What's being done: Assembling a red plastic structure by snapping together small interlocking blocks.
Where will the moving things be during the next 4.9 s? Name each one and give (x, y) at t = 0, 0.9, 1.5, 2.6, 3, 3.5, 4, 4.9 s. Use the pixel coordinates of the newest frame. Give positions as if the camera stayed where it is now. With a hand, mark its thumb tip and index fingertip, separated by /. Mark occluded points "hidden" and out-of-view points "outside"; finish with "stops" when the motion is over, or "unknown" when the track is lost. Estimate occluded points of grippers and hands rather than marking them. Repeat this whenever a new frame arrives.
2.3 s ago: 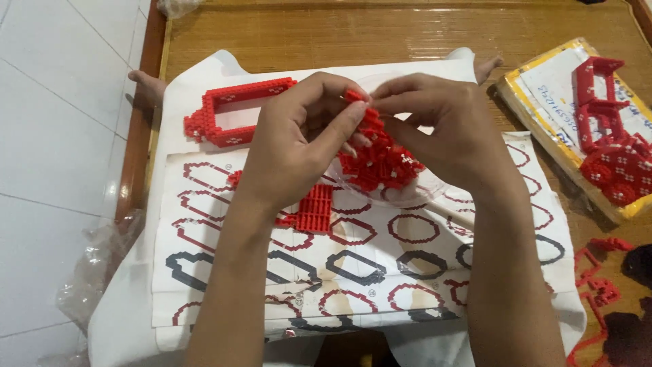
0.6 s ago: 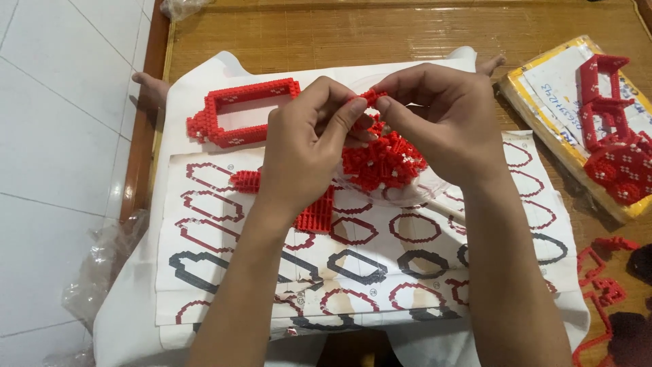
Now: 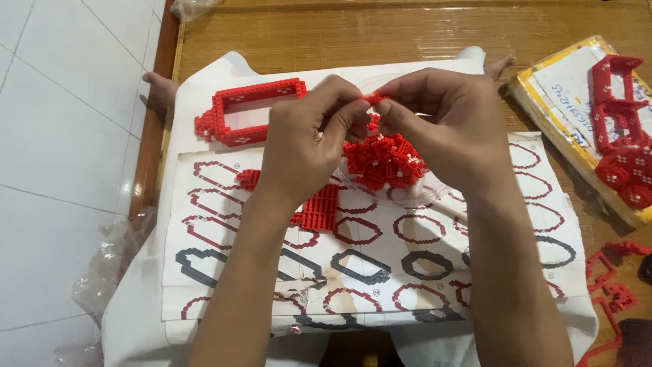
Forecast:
small red block cluster: (372, 100) (368, 97) (382, 100) (379, 92) (399, 83) (407, 85) (377, 91) (370, 88)
left hand: (375, 113)/(381, 117) (365, 99)/(363, 100) (375, 104)/(382, 88) (367, 101)/(363, 87) (355, 94)/(352, 77) (383, 106)/(378, 91) (369, 96)/(374, 81) (363, 92)/(370, 80)
right hand: (381, 103)/(381, 96) (384, 93)/(376, 83) (397, 89)/(381, 87) (383, 101)/(381, 90) (401, 91)/(396, 82) (414, 89)/(397, 82) (385, 101)/(383, 85) (374, 98)/(374, 82)

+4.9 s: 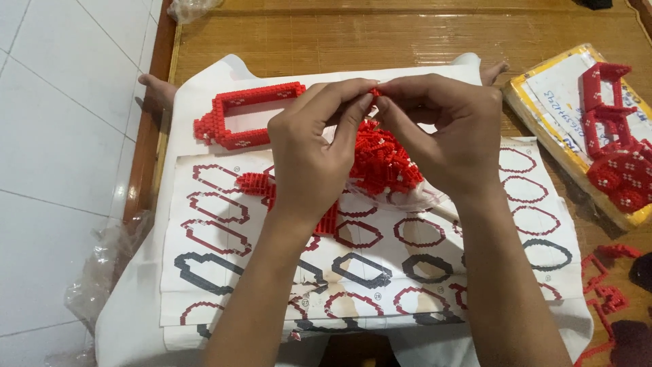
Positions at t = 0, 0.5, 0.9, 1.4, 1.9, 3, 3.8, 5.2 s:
red block frame assembly with flat panel: (263, 190) (263, 190) (263, 190) (263, 190) (263, 190) (263, 190) hidden (277, 125)
left hand: (367, 97)/(374, 86) (369, 102)/(374, 89) (366, 95)/(377, 86) (363, 92)/(373, 86) (361, 97)/(372, 94) (361, 99)/(374, 90) (371, 126)/(384, 110) (219, 119)/(277, 150)
right hand: (378, 104)/(377, 88) (379, 105)/(379, 95) (378, 101)/(377, 92) (376, 98)/(374, 91) (381, 102)/(377, 93) (380, 105)/(381, 96) (396, 106)/(396, 105) (393, 108)/(369, 118)

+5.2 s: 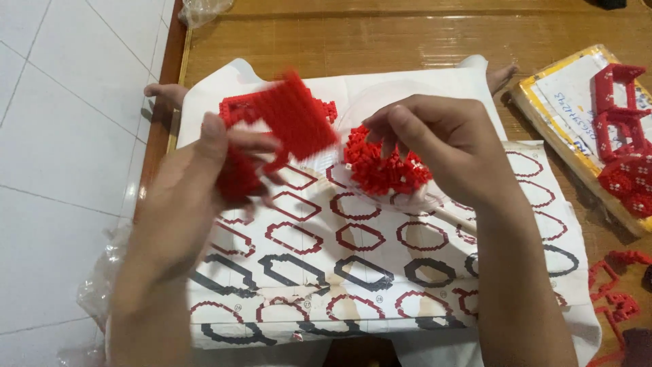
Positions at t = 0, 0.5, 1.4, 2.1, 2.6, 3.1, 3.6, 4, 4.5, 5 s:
red block frame assembly with flat panel: (277, 133) (330, 65) (346, 75) (268, 196) stops
small tapered red block piece: hidden hidden hidden (376, 122) (381, 117) (377, 113) (374, 112) (371, 107) (373, 108) (374, 103)
left hand: (222, 127)/(278, 156) (341, 94)/(337, 90) (375, 139)/(362, 100) (325, 158)/(305, 121) (375, 114)/(381, 118) (375, 110)/(373, 116) (372, 112)/(373, 119) (370, 110)/(370, 111) (370, 111)/(370, 112) (368, 104)/(369, 102)
right hand: (392, 115)/(369, 124) (377, 131)/(372, 121) (391, 114)/(381, 107) (393, 124)/(380, 101) (402, 108)/(388, 113) (388, 119)/(382, 109) (381, 122)/(380, 117) (384, 118)/(381, 106) (382, 119)/(381, 106) (389, 114)/(381, 94)

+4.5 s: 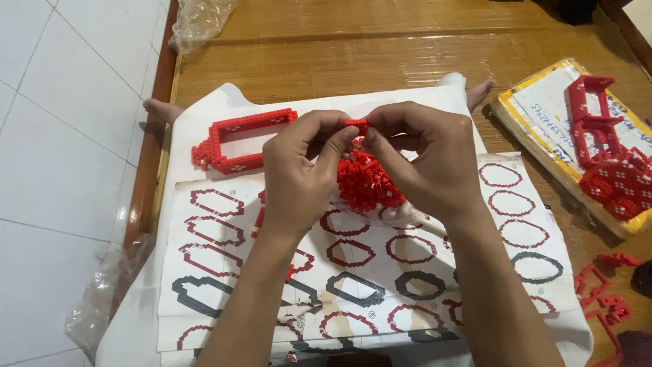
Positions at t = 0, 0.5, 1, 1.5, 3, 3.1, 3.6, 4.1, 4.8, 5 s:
small tapered red block piece: (357, 125) (358, 121) (367, 131) (372, 135) (359, 127) (361, 127) (369, 136) (366, 124) stops
left hand: (354, 128)/(354, 129) (351, 123)/(352, 120) (360, 132)/(361, 138) (363, 138)/(362, 140) (355, 133)/(357, 127) (354, 133)/(357, 127) (360, 135)/(371, 127) (357, 134)/(363, 111) (358, 136)/(352, 124) (355, 133)/(351, 116)
right hand: (366, 135)/(364, 123) (372, 130)/(364, 112) (369, 139)/(367, 121) (365, 140)/(375, 133) (369, 132)/(365, 121) (369, 133)/(366, 123) (375, 127)/(373, 116) (366, 133)/(363, 118) (366, 136)/(369, 125) (365, 137)/(363, 119)

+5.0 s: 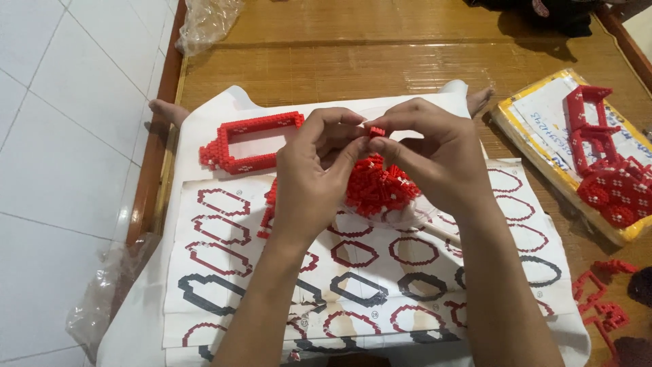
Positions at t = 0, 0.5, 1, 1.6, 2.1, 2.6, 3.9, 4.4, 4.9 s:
red block frame assembly with flat panel: (270, 211) (270, 211) (270, 211) (270, 211) (270, 211) (270, 211) (270, 211) (270, 211) (290, 213)
small tapered red block piece: (376, 133) hidden hidden (372, 127) (370, 124) (369, 117) (377, 114) hidden hidden
left hand: (366, 138)/(363, 123) (379, 140)/(368, 127) (368, 168)/(357, 145) (369, 137)/(373, 122) (366, 132)/(370, 118) (364, 126)/(367, 113) (357, 128)/(375, 110) (350, 135)/(354, 119) (313, 218)/(269, 173)
right hand: (375, 143)/(373, 125) (376, 137)/(371, 135) (362, 169)/(357, 162) (375, 135)/(371, 130) (374, 130)/(372, 124) (376, 122)/(372, 117) (378, 121)/(376, 111) (398, 117)/(392, 114) (391, 119)/(387, 120)

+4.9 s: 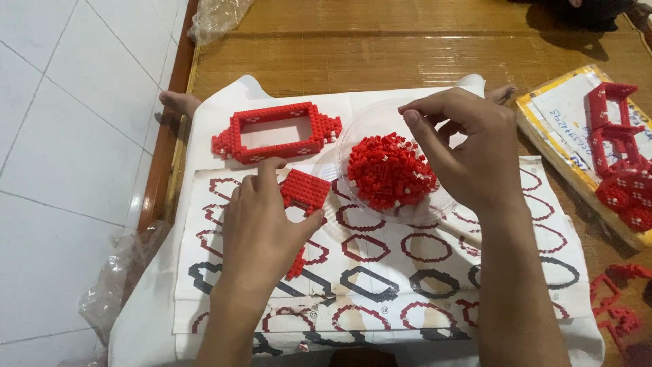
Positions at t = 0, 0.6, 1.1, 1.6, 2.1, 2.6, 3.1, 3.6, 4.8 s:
red block frame assembly with flat panel: (301, 207) (341, 148) (358, 156) (353, 158) (373, 120) (396, 114) (405, 98) (380, 130) (390, 165)
left hand: (323, 212)/(280, 166) (320, 126)/(324, 110) (367, 145)/(367, 145) (356, 137)/(358, 157) (329, 121)/(329, 113) (360, 135)/(350, 135) (302, 149)/(293, 142) (375, 131)/(385, 115) (391, 141)/(396, 142)
right hand: (408, 113)/(404, 113) (366, 183)/(369, 152) (389, 147)/(370, 147) (382, 149)/(373, 156) (408, 128)/(397, 112) (376, 153)/(374, 142) (387, 151)/(370, 128) (410, 131)/(382, 138) (401, 133)/(393, 127)

